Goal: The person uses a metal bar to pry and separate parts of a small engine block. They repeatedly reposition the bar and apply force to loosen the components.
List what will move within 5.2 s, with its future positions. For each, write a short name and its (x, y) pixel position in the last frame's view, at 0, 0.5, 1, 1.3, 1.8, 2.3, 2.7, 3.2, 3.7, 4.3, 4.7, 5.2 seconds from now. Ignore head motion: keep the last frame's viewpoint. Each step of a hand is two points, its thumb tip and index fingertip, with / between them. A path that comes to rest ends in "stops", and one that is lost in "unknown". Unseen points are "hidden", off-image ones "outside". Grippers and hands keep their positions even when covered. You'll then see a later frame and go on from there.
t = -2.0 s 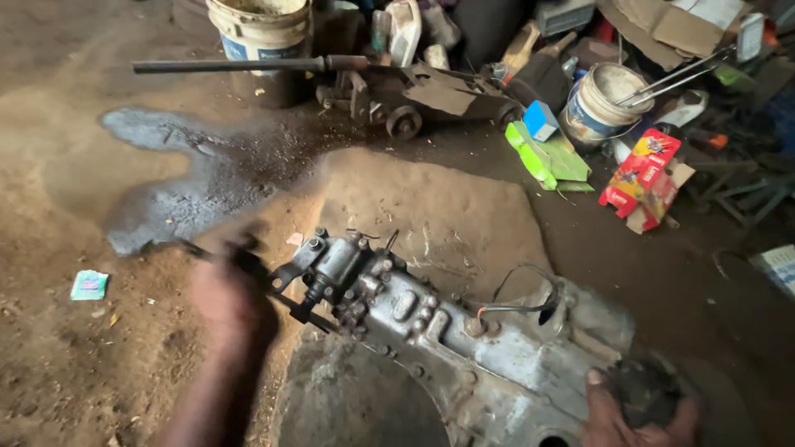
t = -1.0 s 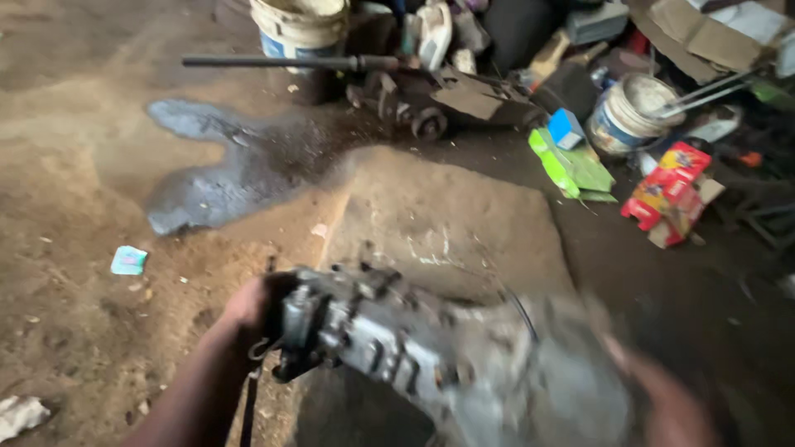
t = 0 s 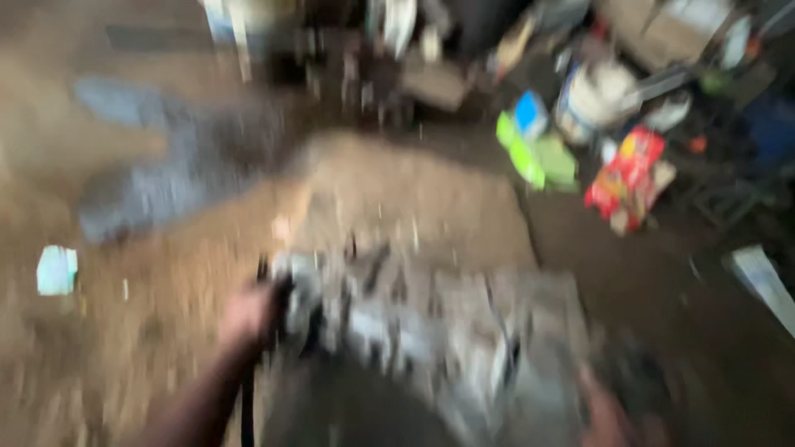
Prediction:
grey metal engine block (gearbox casing): (435, 341) (442, 354) (397, 330) (397, 330) (397, 330) (397, 330) (406, 329) (422, 320) (411, 328) (408, 319) (402, 321) (401, 325)
long flat metal bar: (248, 385) (240, 212) (382, 328) (492, 418) (470, 403) (521, 300) (568, 203) (547, 168) (495, 184) (513, 186) (525, 203) (540, 210)
dark greasy rag: (634, 379) (633, 372) (575, 356) (471, 406) (442, 416) (464, 413) hidden hidden hidden hidden hidden hidden
left hand: (285, 281)/(275, 295) (252, 216)/(245, 215) (554, 411)/(559, 379) (453, 330)/(483, 348) (427, 323)/(431, 346) (459, 336)/(441, 322) (496, 403)/(520, 355) (505, 406)/(517, 369) (487, 414)/(497, 379) (475, 412)/(481, 379) stops
right hand: (567, 388)/(577, 346) (592, 359)/(601, 317) (595, 360)/(590, 324) (557, 351)/(546, 322) (544, 406)/(518, 384) (558, 324)/(543, 310) (491, 259)/(491, 253) (478, 232)/(487, 227) (437, 264)/(442, 257) (454, 264)/(449, 255) (464, 276)/(464, 262) (490, 271)/(493, 258)

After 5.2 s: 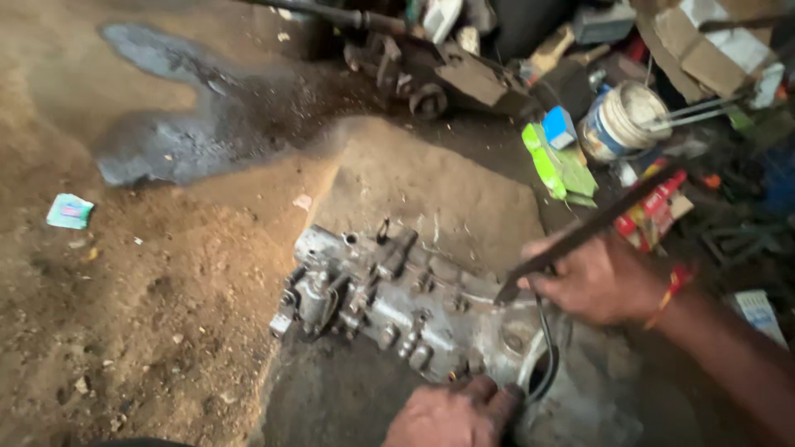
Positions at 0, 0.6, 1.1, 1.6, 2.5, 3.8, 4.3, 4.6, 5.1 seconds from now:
grey metal engine block (gearbox casing): (457, 333) (432, 322) (449, 326) (451, 325) (455, 332) (450, 334) (468, 354) (453, 353) (480, 361)
long flat metal bar: (586, 231) (500, 205) (525, 221) (559, 221) (553, 248) (650, 209) (607, 232) (572, 221) (613, 248)
dark greasy rag: hidden hidden hidden hidden hidden hidden (346, 387) (268, 400) (318, 382)
left hand: (493, 428)/(503, 393) (476, 420)/(485, 383) (478, 418)/(494, 367) (488, 421)/(499, 370) (492, 423)/(503, 374) (474, 430)/(495, 378) (346, 329)/(333, 316) (301, 359)/(293, 361) (328, 343)/(299, 308)
right hand: (525, 284)/(528, 272) (481, 288)/(514, 285) (488, 295)/(486, 281) (492, 295)/(495, 280) (498, 324)/(489, 310) (506, 288)/(516, 291) (527, 282)/(521, 277) (523, 282)/(532, 287) (557, 298)/(540, 292)

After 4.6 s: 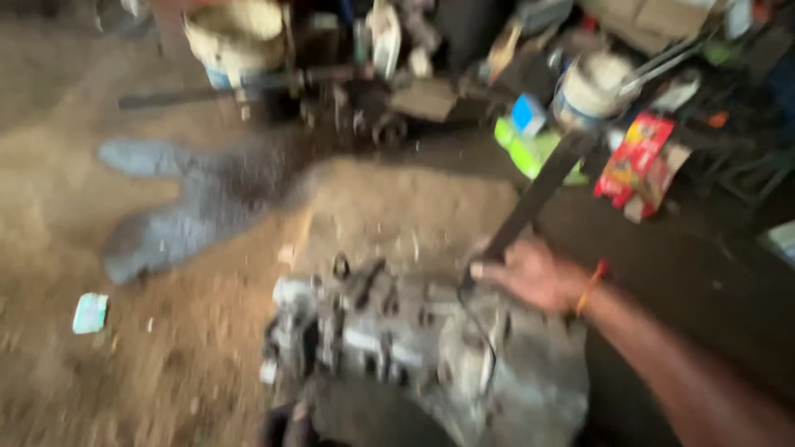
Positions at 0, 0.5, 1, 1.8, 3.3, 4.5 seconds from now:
grey metal engine block (gearbox casing): (435, 354) (461, 358) (460, 340) (476, 316) (395, 286) (417, 239)
long flat metal bar: (524, 211) (558, 228) (557, 225) (681, 295) (555, 219) (597, 271)
dark greasy rag: (292, 428) (333, 405) (335, 358) (362, 331) (393, 360) (328, 307)
left hand: (316, 387)/(311, 390) (335, 367)/(306, 340) (354, 312)/(346, 311) (381, 267)/(358, 261) (403, 348)/(355, 305) (356, 229)/(330, 247)
right hand: (490, 277)/(507, 280) (513, 285)/(504, 283) (514, 281)/(506, 280) (570, 278)/(542, 277) (506, 209)/(486, 211) (558, 243)/(540, 245)

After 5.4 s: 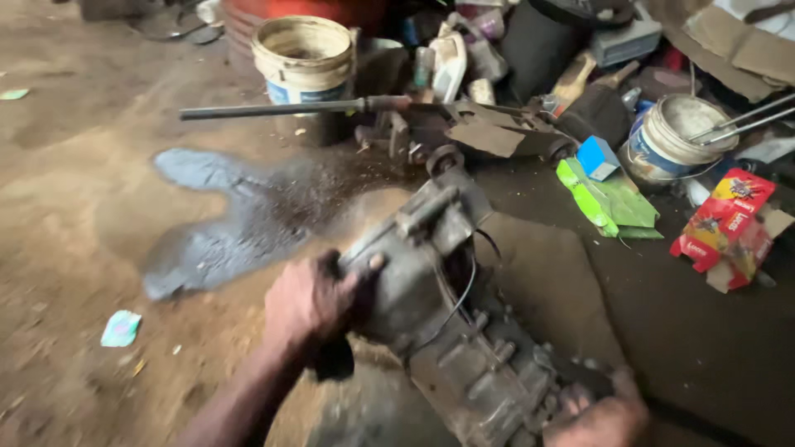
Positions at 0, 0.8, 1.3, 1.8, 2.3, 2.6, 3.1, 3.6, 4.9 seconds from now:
grey metal engine block (gearbox casing): (447, 317) (416, 339) (347, 408) (379, 399) (379, 399) (379, 399) (412, 332) (413, 313) (401, 321)
long flat metal bar: (677, 416) outside outside outside outside outside outside outside outside
dark greasy rag: (330, 353) (298, 352) hidden hidden hidden hidden hidden hidden hidden
left hand: (373, 253)/(337, 248) (280, 230)/(190, 200) outside outside outside outside outside outside outside
right hand: (612, 354)/(591, 346) (604, 383)/(585, 373) outside outside outside/(544, 440) outside/(542, 441) outside outside/(401, 437) outside/(440, 426)

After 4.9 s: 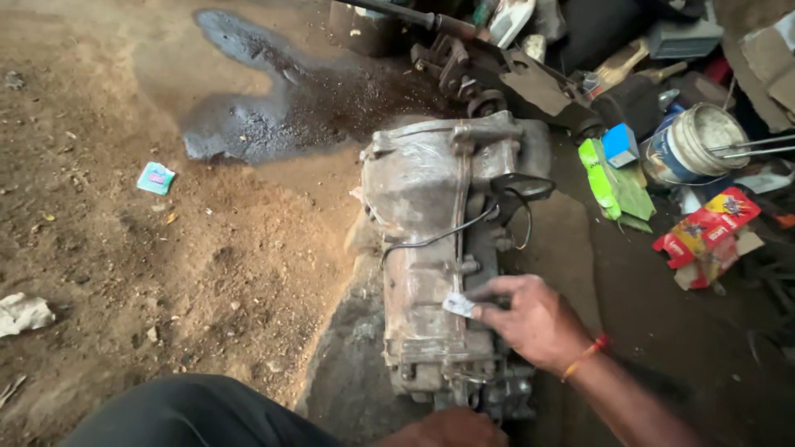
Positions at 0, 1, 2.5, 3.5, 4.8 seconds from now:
grey metal engine block (gearbox casing): (441, 258) (434, 267) (446, 245) (440, 262) (464, 267)
long flat metal bar: (609, 366) (597, 363) (623, 324) (610, 341) (666, 356)
left hand: outside/(496, 446) outside/(487, 444) outside outside outside
right hand: (483, 310)/(484, 297) (485, 329)/(477, 310) (492, 330)/(480, 309) (475, 350)/(460, 321) (503, 351)/(486, 313)

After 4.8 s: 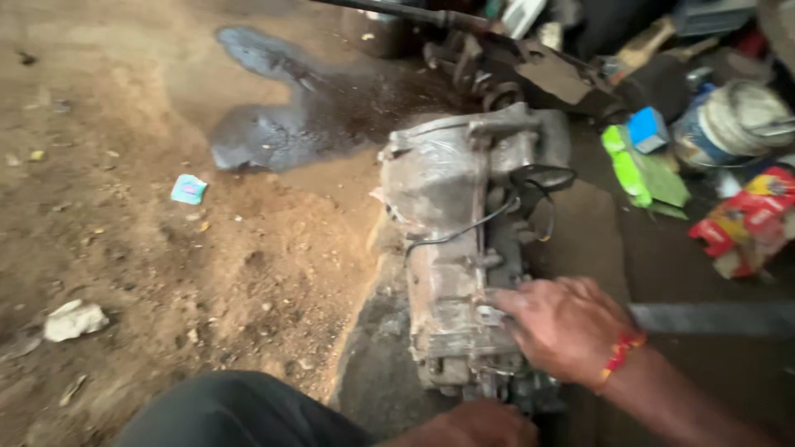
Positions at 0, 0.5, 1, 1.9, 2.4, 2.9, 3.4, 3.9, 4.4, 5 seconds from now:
grey metal engine block (gearbox casing): (462, 251) (465, 256) (458, 256) (458, 249) (446, 248) (454, 259) (444, 247) (444, 242) (449, 244) (449, 248)
long flat metal bar: (658, 318) (664, 360) (647, 355) (647, 368) (693, 328) (658, 343) (621, 290) (643, 327) (640, 306) (646, 328)
left hand: outside outside outside outside outside/(488, 441) outside/(489, 440) (492, 445)/(489, 436) (479, 438)/(482, 432) outside outside
right hand: (501, 327)/(482, 292) (495, 337)/(489, 308) (492, 336)/(496, 315) (485, 328)/(492, 308) (521, 284)/(528, 272) (496, 307)/(491, 274) (484, 282)/(483, 259) (491, 287)/(500, 271) (523, 319)/(512, 298) (518, 336)/(514, 312)

